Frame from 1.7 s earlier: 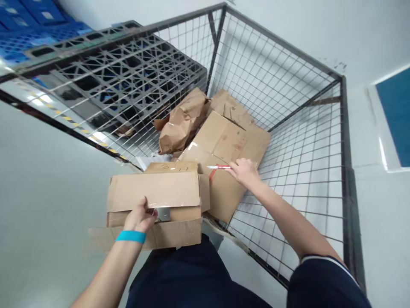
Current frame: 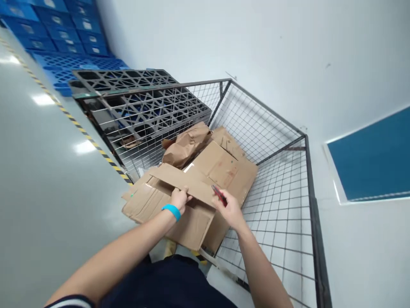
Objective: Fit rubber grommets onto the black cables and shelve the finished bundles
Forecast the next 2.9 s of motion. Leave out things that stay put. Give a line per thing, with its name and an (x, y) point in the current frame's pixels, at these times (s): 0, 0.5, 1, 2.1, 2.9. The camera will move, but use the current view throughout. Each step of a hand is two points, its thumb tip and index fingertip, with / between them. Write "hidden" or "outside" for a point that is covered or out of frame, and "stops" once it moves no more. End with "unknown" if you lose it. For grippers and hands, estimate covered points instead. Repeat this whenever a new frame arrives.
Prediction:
brown cardboard box: (174, 204) (178, 200) (177, 199) (250, 146) (229, 191)
red utility knife: (219, 195) (199, 203) (187, 208) (337, 187) outside
left hand: (188, 183)/(187, 185) (183, 191)/(182, 186) (176, 206)/(176, 201) (192, 144)/(210, 148) outside
right hand: (212, 199)/(208, 196) (195, 209)/(193, 211) (185, 212)/(192, 210) (303, 170)/(300, 172) outside

